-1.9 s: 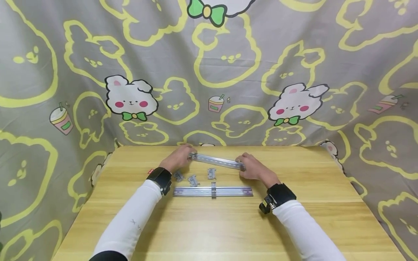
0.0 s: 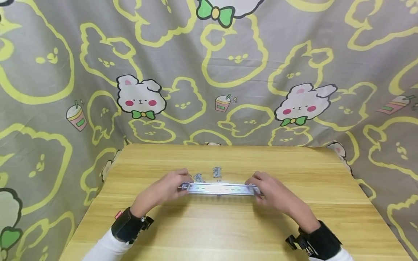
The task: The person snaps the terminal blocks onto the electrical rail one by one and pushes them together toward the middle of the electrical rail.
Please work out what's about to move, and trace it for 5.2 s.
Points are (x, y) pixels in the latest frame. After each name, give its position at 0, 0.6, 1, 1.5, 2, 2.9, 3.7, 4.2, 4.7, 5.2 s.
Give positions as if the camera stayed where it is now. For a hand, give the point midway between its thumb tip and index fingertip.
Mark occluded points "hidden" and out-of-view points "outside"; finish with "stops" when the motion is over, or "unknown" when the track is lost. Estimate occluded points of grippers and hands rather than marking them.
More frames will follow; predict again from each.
slotted silver DIN rail: (220, 189) (222, 211) stops
gray terminal block: (217, 172) (217, 172) (217, 172) (217, 172) (217, 172) (216, 171) (239, 174) (264, 200) (267, 212) (265, 213)
left hand: (191, 190) (191, 213) (191, 218) (191, 217) stops
right hand: (252, 191) (253, 214) (252, 218) (246, 206) (222, 171) (215, 175) (238, 176) (266, 201) (268, 215) (267, 216)

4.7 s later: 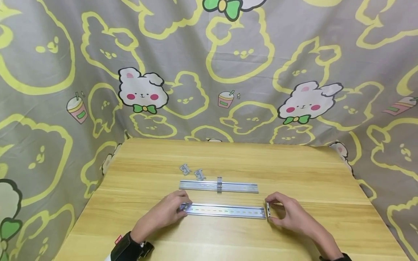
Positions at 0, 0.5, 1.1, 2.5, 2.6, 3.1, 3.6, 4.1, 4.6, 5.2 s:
gray terminal block: (268, 210) (266, 211) (257, 211) (231, 210) (229, 210) (221, 209) (217, 209) stops
right hand: (269, 213) (267, 214) (258, 215) (232, 213) (230, 213) (222, 213) (217, 212) (217, 212) (212, 189) (199, 172)

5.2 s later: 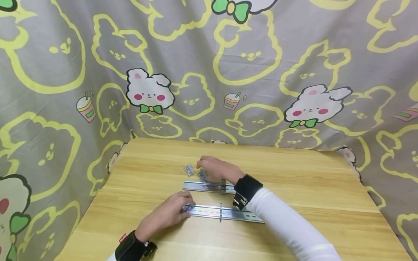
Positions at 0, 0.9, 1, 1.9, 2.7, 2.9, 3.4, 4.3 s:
gray terminal block: (202, 175) (201, 175) (202, 175) (235, 181) (265, 207) (268, 213) (272, 216) (271, 216)
right hand: (203, 173) (203, 177) (204, 176) (234, 182) (267, 210) (271, 214) (274, 219) (273, 220)

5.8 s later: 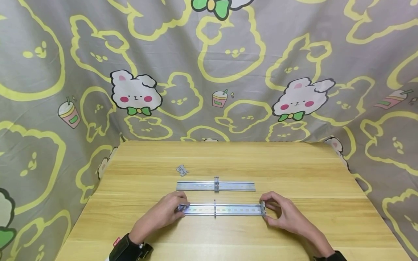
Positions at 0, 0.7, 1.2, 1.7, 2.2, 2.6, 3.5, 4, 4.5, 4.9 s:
gray terminal block: (263, 209) (263, 209) (258, 208) (255, 208) (250, 208) (245, 208) (229, 208) (223, 208) (219, 208) (219, 207)
right hand: (264, 212) (264, 212) (259, 213) (256, 212) (251, 212) (245, 211) (229, 211) (223, 210) (220, 211) (218, 210)

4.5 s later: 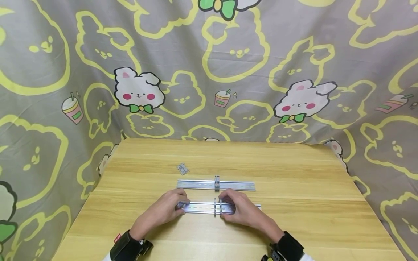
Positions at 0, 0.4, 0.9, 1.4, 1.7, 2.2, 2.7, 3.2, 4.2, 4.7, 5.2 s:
gray terminal block: (183, 168) (183, 168) (183, 168) (183, 168) (183, 168) (184, 169) (186, 170) (212, 169) (261, 200) (264, 207) (263, 209)
right hand: (220, 210) (219, 209) (214, 187) (189, 169) (183, 169) (181, 172) (183, 170) (208, 171) (262, 202) (266, 209) (265, 211)

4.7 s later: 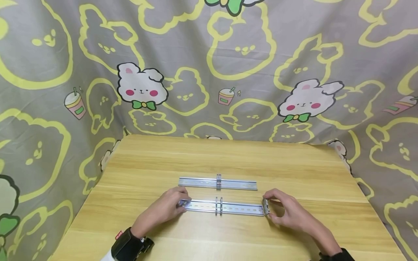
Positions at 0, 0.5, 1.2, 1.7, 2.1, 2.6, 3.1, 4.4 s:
gray terminal block: (266, 207) (265, 209) (261, 209) (254, 208) (247, 208) (237, 207) (231, 206) (221, 206)
right hand: (268, 209) (267, 211) (263, 211) (256, 211) (247, 210) (238, 209) (231, 209) (220, 208)

